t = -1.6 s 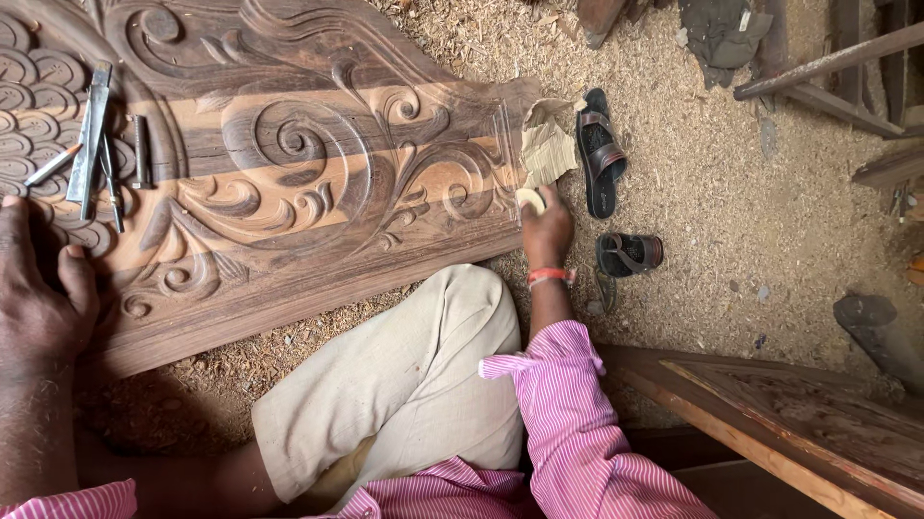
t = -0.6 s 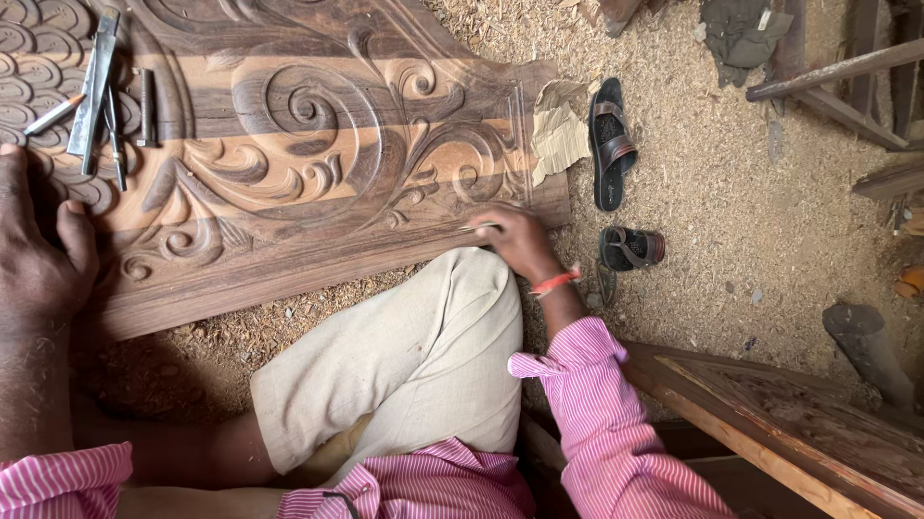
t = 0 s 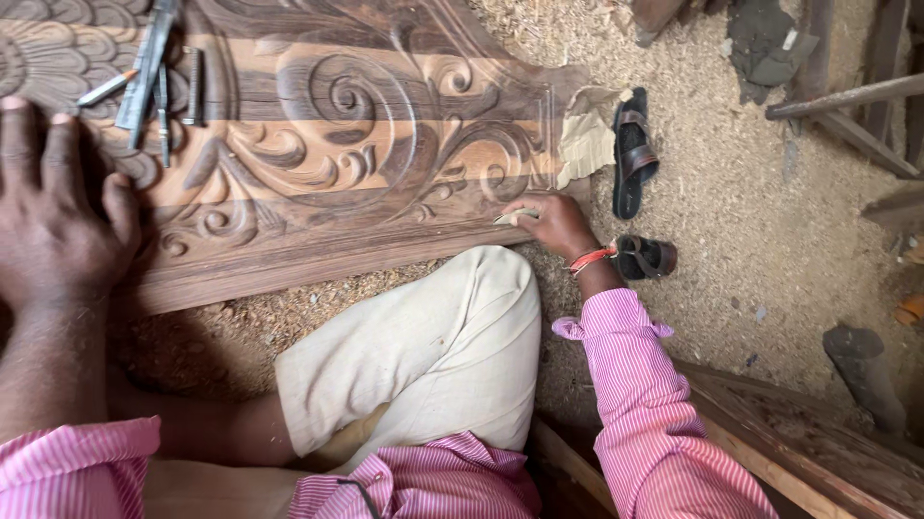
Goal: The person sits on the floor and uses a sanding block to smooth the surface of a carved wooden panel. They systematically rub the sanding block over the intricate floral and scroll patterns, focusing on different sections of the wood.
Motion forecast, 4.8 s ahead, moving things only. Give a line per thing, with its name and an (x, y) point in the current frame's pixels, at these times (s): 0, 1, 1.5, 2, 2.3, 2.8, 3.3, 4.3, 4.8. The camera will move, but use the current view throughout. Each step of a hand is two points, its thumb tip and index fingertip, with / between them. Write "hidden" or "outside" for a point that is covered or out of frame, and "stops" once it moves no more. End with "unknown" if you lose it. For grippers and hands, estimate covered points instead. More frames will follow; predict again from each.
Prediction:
small beige sanding block: (517, 216) (296, 253) (428, 229) (173, 289) (496, 219) (390, 219) (384, 226) (304, 225) (324, 223)
left hand: (116, 173)/(58, 116) (113, 179)/(51, 127) (105, 177)/(39, 117) (121, 172)/(60, 127) (111, 179)/(52, 127) (160, 229)/(94, 122) (152, 242)/(96, 124) (146, 246)/(87, 132) (146, 244)/(88, 138)
right hand: (514, 222)/(506, 212) (308, 248)/(273, 255) (429, 234)/(411, 222) (194, 273)/(171, 272) (492, 222)/(473, 204) (381, 231)/(375, 225) (370, 237)/(364, 223) (332, 236)/(331, 230) (330, 236)/(326, 226)

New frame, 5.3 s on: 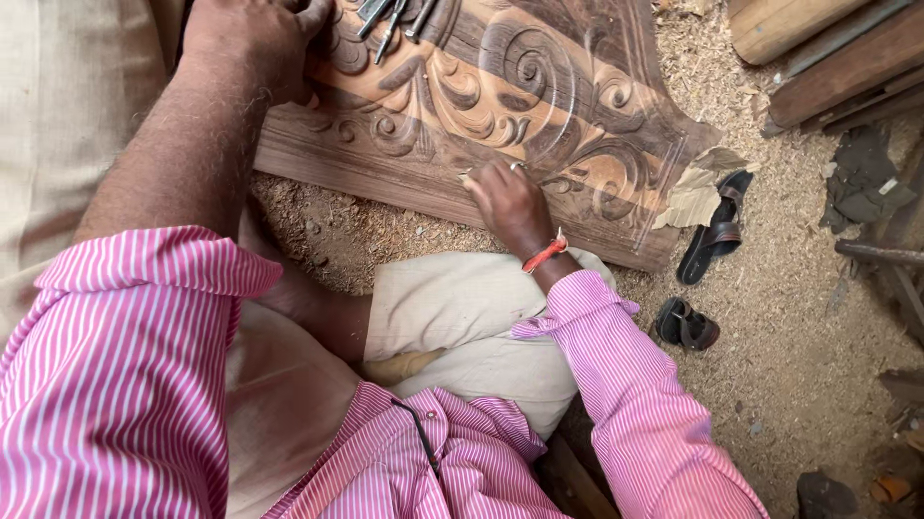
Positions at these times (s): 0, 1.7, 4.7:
small beige sanding block: (471, 177) (395, 147) hidden
right hand: (453, 178)/(463, 164) (402, 162)/(395, 148) (277, 152)/(262, 134)

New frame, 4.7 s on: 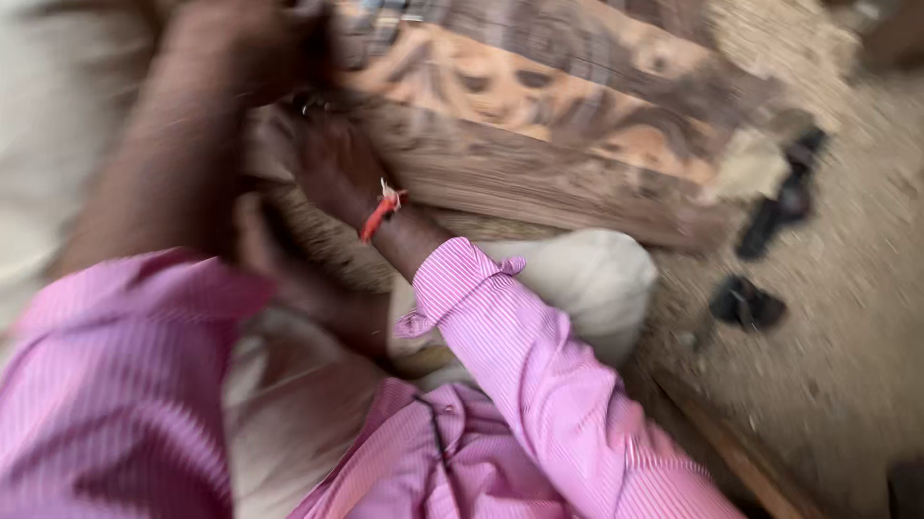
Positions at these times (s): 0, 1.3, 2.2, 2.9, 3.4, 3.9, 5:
small beige sanding block: hidden (675, 235) (653, 200) (635, 202) (663, 212) (645, 201) (632, 207)
left hand: (288, 62)/(324, 10) (457, 66)/(400, 23) (499, 96)/(445, 39) (496, 98)/(447, 40) (499, 96)/(448, 35) (494, 97)/(444, 41) (505, 100)/(455, 37)
right hand: (303, 149)/(288, 132) (664, 235)/(676, 217) (651, 215)/(661, 210) (632, 209)/(642, 200) (648, 192)/(663, 186) (634, 195)/(647, 193) (625, 194)/(637, 193)

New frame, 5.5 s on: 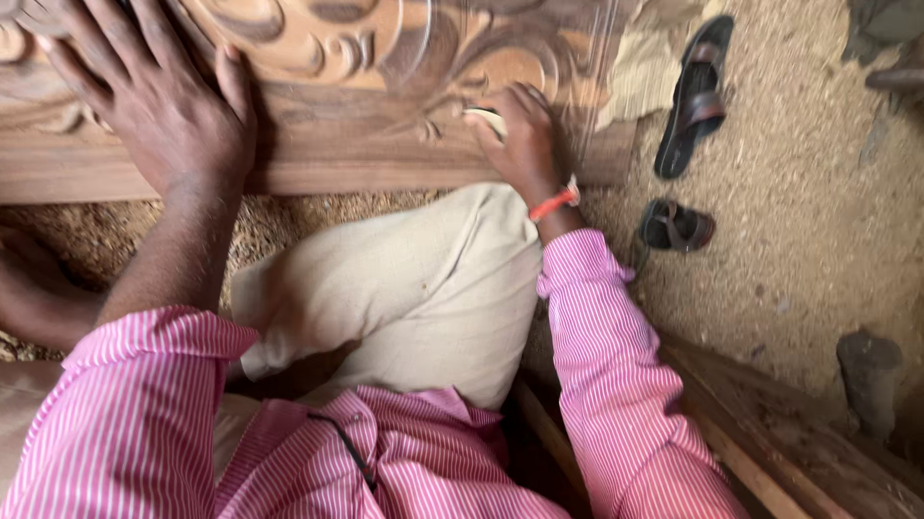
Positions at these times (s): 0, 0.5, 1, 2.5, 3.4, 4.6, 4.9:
small beige sanding block: (487, 121) (460, 115) (467, 123) (479, 105) (460, 94) (596, 135) (586, 129)
left hand: (233, 45)/outside (230, 43)/outside (225, 35)/outside (227, 30)/outside (232, 5)/outside (237, 11)/outside (235, 4)/outside
right hand: (474, 120)/(486, 110) (467, 115)/(463, 101) (465, 108)/(461, 91) (469, 112)/(478, 100) (468, 76)/(474, 66) (592, 135)/(584, 114) (588, 129)/(585, 107)

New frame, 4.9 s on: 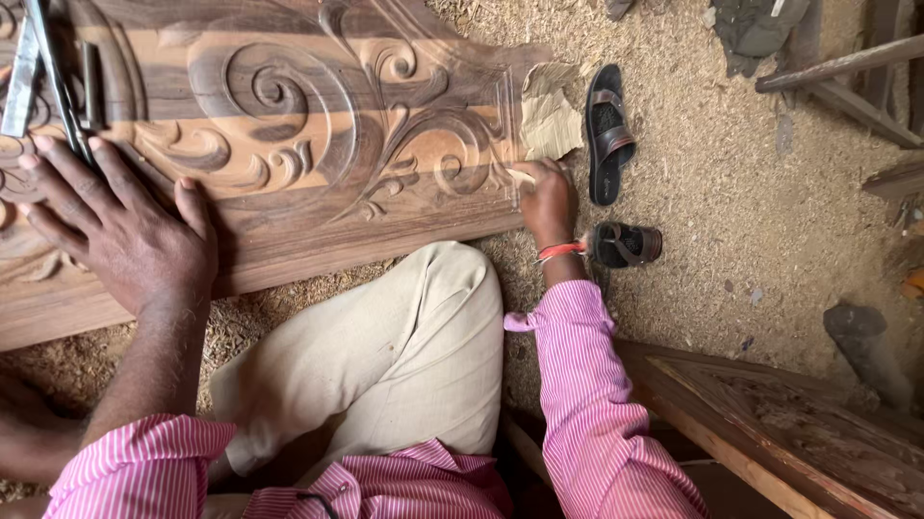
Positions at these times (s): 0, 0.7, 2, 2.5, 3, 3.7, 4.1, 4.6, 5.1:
small beige sanding block: (521, 176) (524, 193) (462, 76) (438, 42) (439, 55) (419, 39) (414, 29) (403, 36) (394, 60)
left hand: (186, 166)/(86, 135) (184, 167)/(85, 133) (190, 173)/(95, 134) (180, 168)/(90, 133) (183, 169)/(95, 132) (192, 175)/(103, 138) (194, 177)/(109, 141) (192, 173)/(105, 136) (188, 168)/(104, 132)
right hand: (523, 176)/(515, 158) (524, 191)/(519, 173) (456, 85)/(461, 54) (448, 63)/(437, 73) (438, 59)/(435, 37) (420, 61)/(414, 48) (410, 62)/(411, 43) (408, 36)/(413, 26) (382, 57)/(389, 47)

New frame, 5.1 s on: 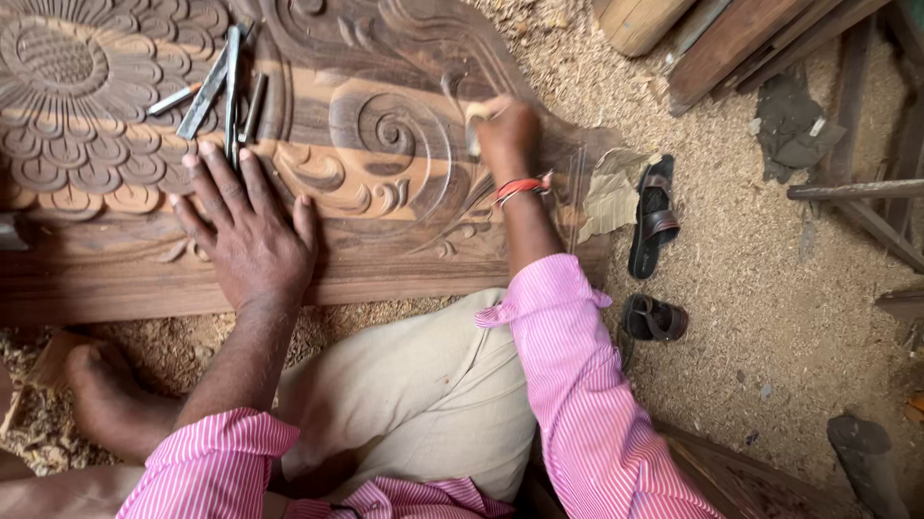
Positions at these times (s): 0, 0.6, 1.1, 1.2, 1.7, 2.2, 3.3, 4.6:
small beige sanding block: (476, 121) (470, 120) (471, 131) (483, 101) (443, 89) (439, 80) (407, 71) (391, 80)
right hand: (467, 117)/(475, 110) (477, 112)/(490, 104) (465, 137)/(472, 122) (466, 118)/(475, 108) (439, 92)/(446, 77) (441, 86)/(445, 69) (408, 74)/(409, 65) (384, 70)/(389, 63)

